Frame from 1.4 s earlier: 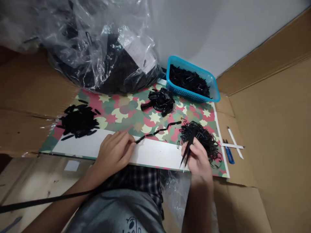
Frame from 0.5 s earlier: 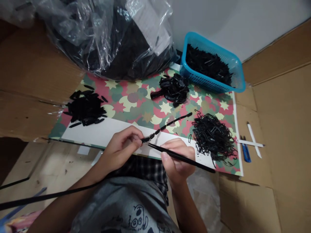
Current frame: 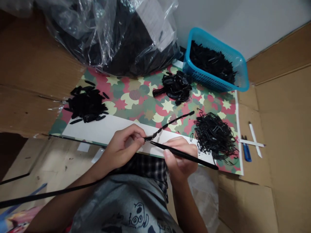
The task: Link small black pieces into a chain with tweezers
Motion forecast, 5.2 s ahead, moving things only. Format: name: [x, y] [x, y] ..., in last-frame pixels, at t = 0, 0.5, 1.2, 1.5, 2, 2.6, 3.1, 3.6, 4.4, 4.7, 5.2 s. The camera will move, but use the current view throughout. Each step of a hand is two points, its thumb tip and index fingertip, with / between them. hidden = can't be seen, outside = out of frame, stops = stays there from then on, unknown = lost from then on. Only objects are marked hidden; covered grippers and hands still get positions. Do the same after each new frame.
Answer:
black tweezers: [184, 155] [181, 151] [216, 149] [219, 154] [217, 152] [230, 157] [224, 180] [218, 182] [179, 173] [179, 172] [176, 152]
chain of black links: [168, 124] [167, 125] [165, 128] [166, 128] [166, 128] [166, 127] [166, 127] [165, 128] [164, 128] stops
right hand: [165, 150]/[171, 150] [166, 148]/[172, 148] [200, 143]/[206, 147] [202, 144]/[208, 147] [203, 146]/[210, 150] [214, 150]/[219, 156] [205, 165]/[209, 164] [205, 170]/[209, 174] [166, 164]/[169, 170] [165, 163]/[169, 169] [171, 155]/[173, 157]

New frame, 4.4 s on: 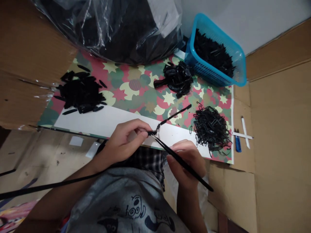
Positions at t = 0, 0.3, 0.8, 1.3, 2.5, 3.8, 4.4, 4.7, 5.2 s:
black tweezers: [183, 163] [182, 162] [178, 143] [194, 158] [180, 142] [179, 158] [171, 146] [182, 154] [182, 171]
chain of black links: [167, 120] [167, 120] [167, 121] [166, 122] [165, 122] [166, 121] [167, 124] [166, 122] [162, 133]
left hand: [147, 132]/[152, 132] [147, 132]/[152, 132] [146, 133]/[150, 136] [148, 134]/[151, 136] [147, 134]/[150, 136] [147, 133]/[150, 133] [148, 134]/[151, 137] [148, 134]/[150, 135] [137, 156]/[141, 150]
right hand: [168, 155]/[174, 160] [168, 155]/[173, 160] [173, 147]/[176, 149] [184, 156]/[188, 161] [179, 145]/[183, 148] [168, 155]/[173, 159] [170, 148]/[171, 154] [176, 154]/[180, 159] [177, 172]/[179, 171]

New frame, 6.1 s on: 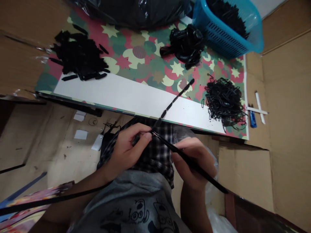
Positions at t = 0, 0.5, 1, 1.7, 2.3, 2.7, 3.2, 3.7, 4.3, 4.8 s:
black tweezers: [190, 162] [182, 148] [177, 139] [198, 166] [197, 168] [197, 168] [192, 147] [192, 147] [198, 159] [189, 159]
left hand: [151, 134]/[152, 134] [154, 136]/[155, 137] [158, 137]/[158, 145] [158, 135]/[159, 136] [157, 135]/[159, 135] [157, 135]/[158, 135] [158, 137]/[159, 142] [160, 136]/[159, 140] [160, 134]/[160, 139] [163, 135]/[162, 136]

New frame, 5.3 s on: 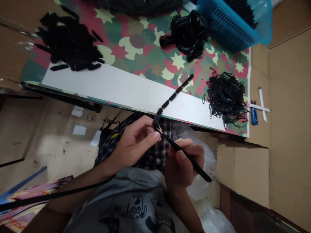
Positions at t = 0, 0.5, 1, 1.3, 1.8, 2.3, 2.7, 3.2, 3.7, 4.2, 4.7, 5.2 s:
black tweezers: [185, 155] [184, 152] [184, 151] [184, 150] [189, 159] [188, 161] [189, 163] [188, 165] [196, 153] [180, 140] stops
chain of black links: [170, 99] [169, 100] [169, 100] [169, 102] [169, 101] [169, 102] [169, 102] [169, 102] [169, 103] [169, 107] stops
left hand: [163, 133]/[159, 136] [160, 135]/[155, 142] [160, 138]/[156, 144] [163, 141]/[155, 147] [163, 137]/[155, 143] [163, 136]/[157, 141] [164, 137]/[157, 142] [164, 135]/[156, 142] [158, 144]/[147, 148] [160, 155]/[149, 157] [157, 158]/[153, 158] [158, 152]/[151, 154]
right hand: [179, 151]/[183, 157] [180, 151]/[183, 156] [178, 149]/[182, 155] [180, 149]/[183, 155] [184, 157]/[187, 162] [181, 159]/[185, 165] [180, 159]/[186, 165] [179, 160]/[184, 165] [185, 152]/[191, 157] [180, 141]/[184, 143] [180, 140]/[183, 140] [184, 141]/[186, 141]

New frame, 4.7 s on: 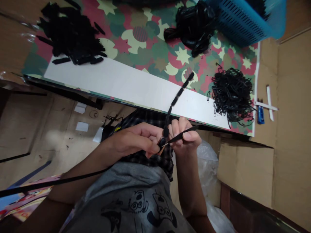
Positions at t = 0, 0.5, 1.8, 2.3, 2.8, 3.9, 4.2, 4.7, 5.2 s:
black tweezers: [181, 136] [182, 137] [223, 142] [216, 133] [197, 135] [197, 152] [198, 151] [186, 128] [226, 129]
left hand: [160, 153]/[156, 153] [161, 148]/[154, 149] [150, 129]/[151, 127] [147, 124]/[149, 128] [150, 121]/[149, 127] [148, 128]/[149, 135] [148, 128]/[149, 135] [154, 130]/[152, 141] [156, 127]/[157, 137]
right hand: [183, 136]/[186, 137] [188, 137]/[189, 138] [225, 138]/[214, 134] [215, 133]/[210, 130] [183, 130]/[186, 129] [180, 147]/[181, 143] [180, 146]/[181, 142] [185, 127]/[187, 128] [220, 126]/[222, 128]

